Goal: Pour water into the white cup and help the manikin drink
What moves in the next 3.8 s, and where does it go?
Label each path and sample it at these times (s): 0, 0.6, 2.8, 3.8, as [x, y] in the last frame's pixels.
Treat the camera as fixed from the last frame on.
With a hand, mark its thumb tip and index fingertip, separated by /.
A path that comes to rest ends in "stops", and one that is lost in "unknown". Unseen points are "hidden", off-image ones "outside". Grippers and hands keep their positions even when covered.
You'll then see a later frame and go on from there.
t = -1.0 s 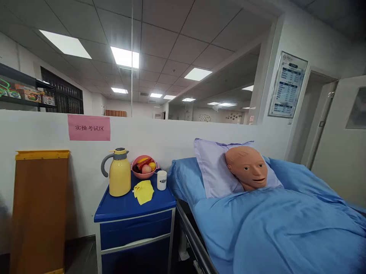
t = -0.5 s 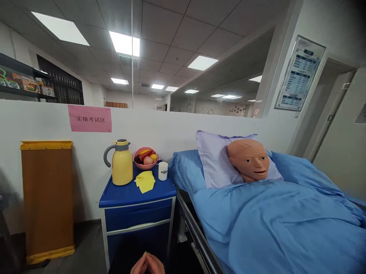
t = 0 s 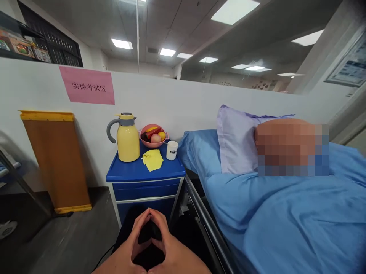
left hand: [147, 268]/[150, 210] [133, 239]/[137, 205] [140, 230]/[146, 223] [142, 222]/[147, 231]
right hand: [148, 267]/[148, 215] [134, 243]/[138, 203] [133, 242]/[132, 218] [136, 256]/[127, 244]

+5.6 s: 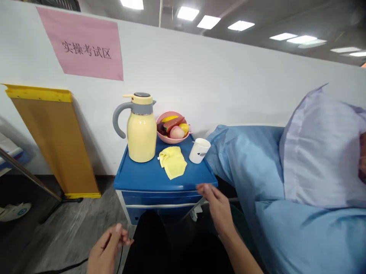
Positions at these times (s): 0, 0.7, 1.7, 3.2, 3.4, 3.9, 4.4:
white cup with straw: [200, 151] [201, 153] outside hidden hidden hidden hidden
right hand: [202, 187]/[200, 191] [196, 150]/[200, 148] outside unknown

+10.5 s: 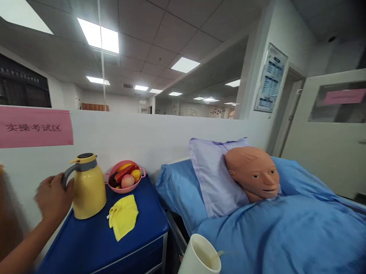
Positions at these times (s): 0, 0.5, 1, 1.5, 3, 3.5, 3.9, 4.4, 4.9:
white cup with straw: hidden hidden outside [311, 237] [317, 234] [312, 237] [313, 234] [313, 235] [316, 234]
yellow cloth: [123, 216] [151, 213] [180, 210] [211, 207] [245, 205] [252, 207] stops

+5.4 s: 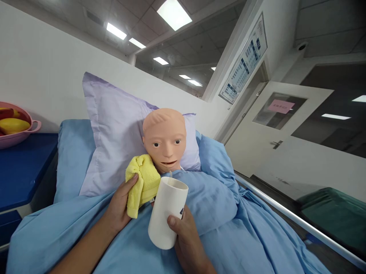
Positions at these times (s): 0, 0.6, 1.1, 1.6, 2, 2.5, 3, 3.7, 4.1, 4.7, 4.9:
white cup with straw: [168, 212] [168, 213] [170, 215] [183, 211] [186, 208] [185, 211] [184, 209] stops
yellow cloth: [142, 182] [142, 182] [138, 181] [183, 155] [181, 161] [177, 171] [172, 171] [171, 170] [178, 160] [173, 169] [175, 162]
left hand: [142, 176]/[148, 170] [143, 176]/[149, 170] [137, 174]/[136, 168] [164, 163]/[182, 151] [174, 172]/[186, 166] [164, 178]/[187, 174] [166, 183]/[180, 181] [167, 189]/[180, 185] [179, 178]/[192, 175] [170, 187]/[184, 184] [180, 181]/[192, 173]
right hand: [168, 217]/[161, 205] [167, 219]/[162, 205] [171, 219]/[164, 198] [181, 210]/[181, 196] [190, 206]/[189, 189] [190, 207]/[188, 188] [188, 207]/[186, 190] [186, 208]/[183, 191] [183, 205]/[182, 190] stops

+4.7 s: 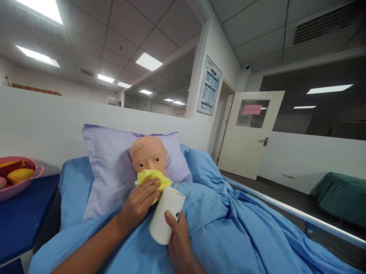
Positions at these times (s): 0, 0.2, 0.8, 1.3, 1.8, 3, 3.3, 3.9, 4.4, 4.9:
white cup with straw: [167, 215] [168, 215] [167, 215] [164, 219] [157, 226] [159, 220] stops
yellow cloth: [154, 182] [157, 176] [157, 178] [147, 192] [133, 201] stops
left hand: [154, 196]/[164, 191] [163, 191]/[170, 183] [159, 190]/[168, 185] [150, 205]/[159, 195] [125, 209]/[129, 196] [126, 212]/[131, 198] stops
right hand: [166, 210]/[168, 199] [167, 209]/[168, 200] [165, 210]/[168, 200] [161, 217]/[163, 205] [153, 223]/[155, 213] [166, 206]/[161, 203] [165, 205]/[160, 203] [162, 208]/[162, 201] stops

